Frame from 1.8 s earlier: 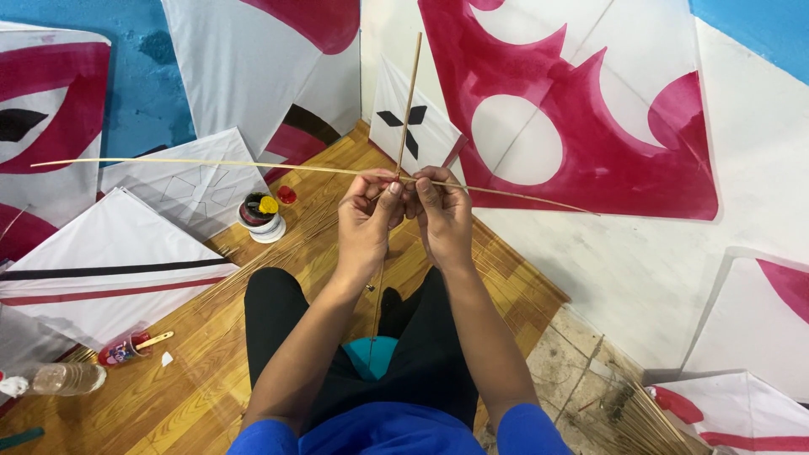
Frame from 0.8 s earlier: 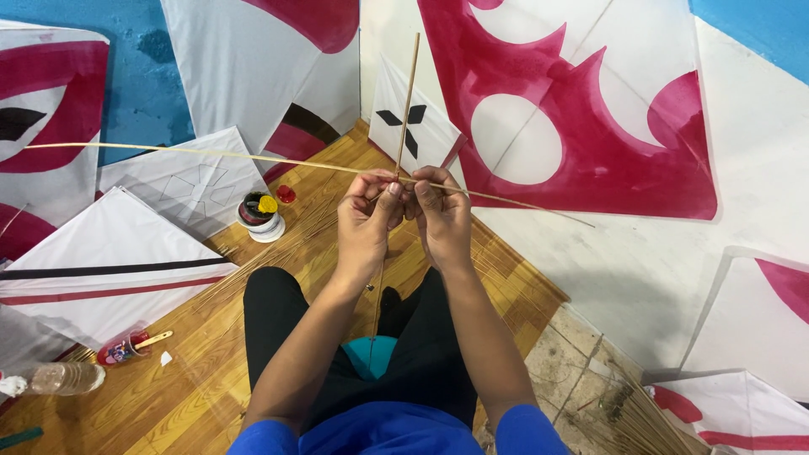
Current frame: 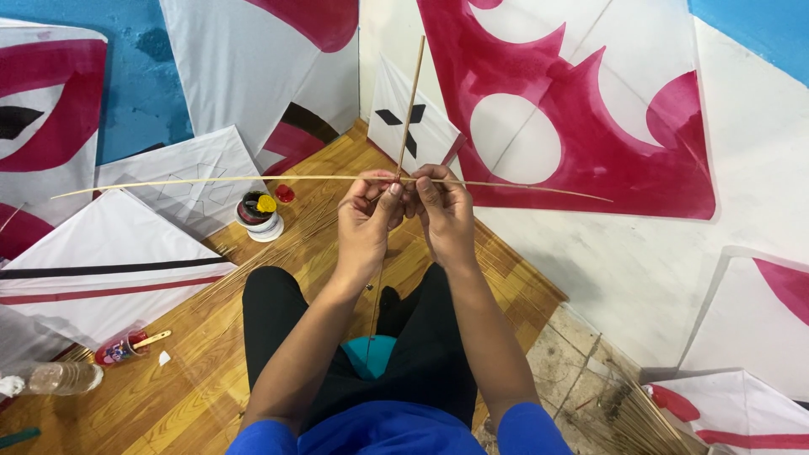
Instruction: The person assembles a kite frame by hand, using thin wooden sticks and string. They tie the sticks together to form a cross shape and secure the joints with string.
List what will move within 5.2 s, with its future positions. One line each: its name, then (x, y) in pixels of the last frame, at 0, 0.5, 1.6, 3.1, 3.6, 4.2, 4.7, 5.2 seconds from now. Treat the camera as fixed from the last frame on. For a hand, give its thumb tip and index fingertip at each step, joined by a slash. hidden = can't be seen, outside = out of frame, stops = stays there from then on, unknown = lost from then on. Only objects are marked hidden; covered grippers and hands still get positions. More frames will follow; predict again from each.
right hand: (421, 178)/(415, 178) (417, 181)/(414, 175) (427, 178)/(419, 182) (423, 182)/(419, 182) (425, 183)/(420, 183) (424, 187)/(421, 182) (420, 199)/(423, 189) (426, 194)/(425, 188)

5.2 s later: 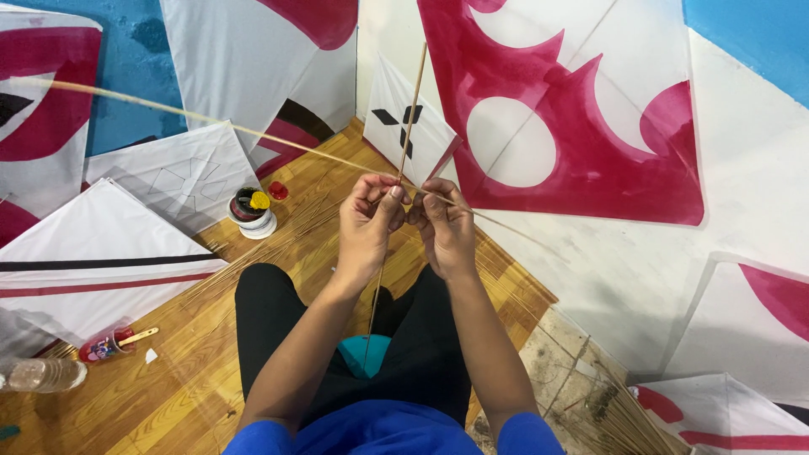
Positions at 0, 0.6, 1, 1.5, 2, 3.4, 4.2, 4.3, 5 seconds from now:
right hand: (426, 194)/(425, 188) (435, 188)/(430, 182) (435, 188)/(429, 180) (442, 185)/(438, 175) (442, 183)/(433, 182) (438, 190)/(425, 184) (434, 191)/(423, 181) (434, 192)/(423, 181) (428, 199)/(417, 189)

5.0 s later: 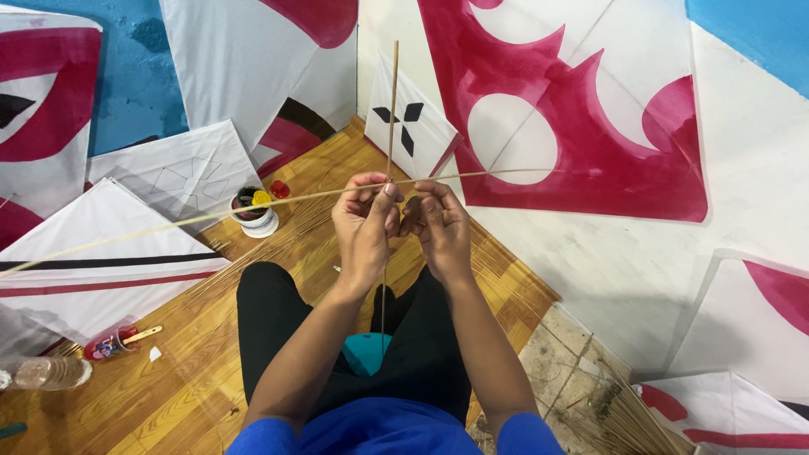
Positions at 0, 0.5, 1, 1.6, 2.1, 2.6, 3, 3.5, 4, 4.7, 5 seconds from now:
cross-shaped bamboo kite frame: (388, 185) (391, 186) (393, 191) (375, 184) (317, 163) (301, 150) (298, 163) hidden hidden (395, 65) (396, 57)
left hand: (392, 183)/(387, 177) (392, 186)/(392, 181) (393, 191)/(393, 186) (375, 181)/(374, 177) (315, 162)/(314, 164) (299, 147)/(297, 153) (300, 165)/(297, 167) unknown
right hand: (427, 197)/(416, 186) (435, 186)/(430, 167) (436, 189)/(426, 185) (425, 208)/(415, 193) (448, 251)/(441, 251) (459, 285)/(455, 288) (417, 316)/(416, 325) (411, 319)/(408, 323) (423, 159)/(418, 155) (434, 70)/(426, 66) (433, 63)/(422, 58)

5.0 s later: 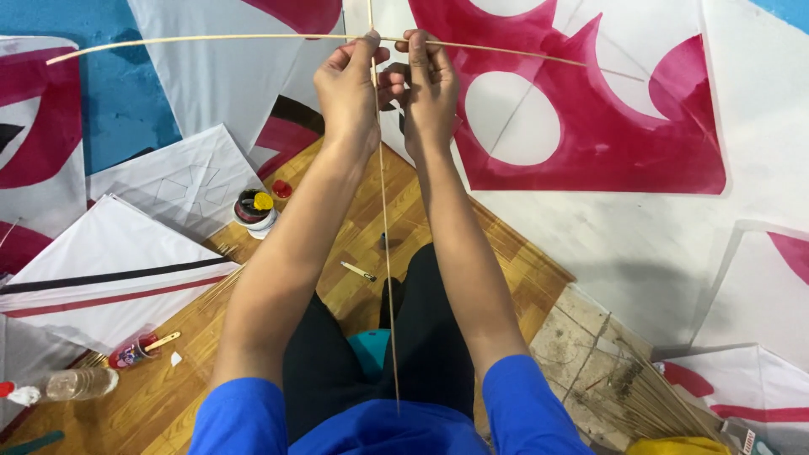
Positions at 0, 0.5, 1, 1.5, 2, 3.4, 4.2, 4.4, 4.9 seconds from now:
cross-shaped bamboo kite frame: (373, 38) (366, 36) (365, 36) (364, 35) (362, 51) (360, 57) (364, 63) stops
left hand: (375, 33)/(376, 46) (368, 30)/(372, 44) (366, 29)/(370, 43) (362, 34)/(364, 43) (366, 57)/(360, 51) (360, 68)/(360, 68) (363, 74)/(365, 73) stops
right hand: (414, 41)/(402, 37) (399, 34)/(386, 32) (402, 35)/(386, 35) (404, 41)/(391, 40) (402, 55)/(393, 46) (414, 78)/(407, 60) (435, 68)/(425, 55) (432, 73)/(424, 63) (431, 77)/(424, 69)

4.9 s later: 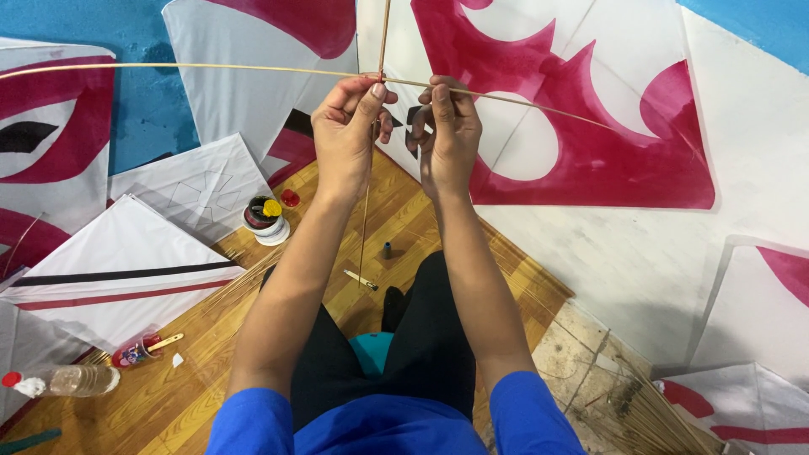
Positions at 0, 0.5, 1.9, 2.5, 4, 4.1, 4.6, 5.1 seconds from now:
right hand: (439, 90)/(432, 83) (438, 90)/(432, 82) (443, 88)/(437, 74) (443, 94)/(438, 87) (444, 95)/(440, 89) (445, 96)/(440, 89) (450, 96)/(446, 81) (456, 91)/(451, 80)

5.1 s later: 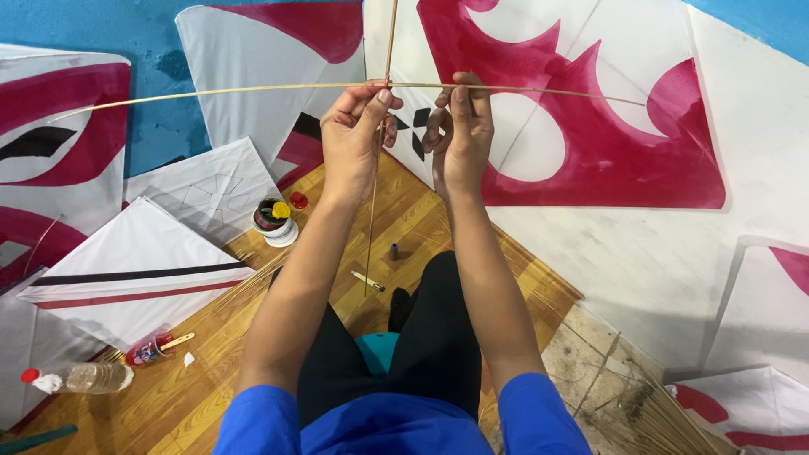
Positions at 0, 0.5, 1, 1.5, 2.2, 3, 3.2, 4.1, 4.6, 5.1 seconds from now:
cross-shaped bamboo kite frame: (387, 85) (380, 82) (375, 82) (376, 89) (375, 95) (371, 109) (360, 119) (363, 193) (312, 204) (279, 222)
left hand: (387, 93)/(386, 89) (380, 89)/(381, 85) (373, 89)/(376, 84) (374, 92)/(380, 89) (374, 97)/(379, 94) (369, 105)/(373, 108) (359, 116)/(361, 123) (361, 191)/(363, 195) (312, 203)/(311, 208) (282, 218)/(276, 226)
right hand: (459, 91)/(454, 80) (449, 97)/(442, 90) (445, 96)/(438, 92) (445, 101)/(440, 95) (443, 106)/(438, 103) (434, 120)/(430, 115) (429, 152)/(425, 148) (448, 189)/(442, 191) (434, 256)/(433, 255) (396, 274)/(404, 257)

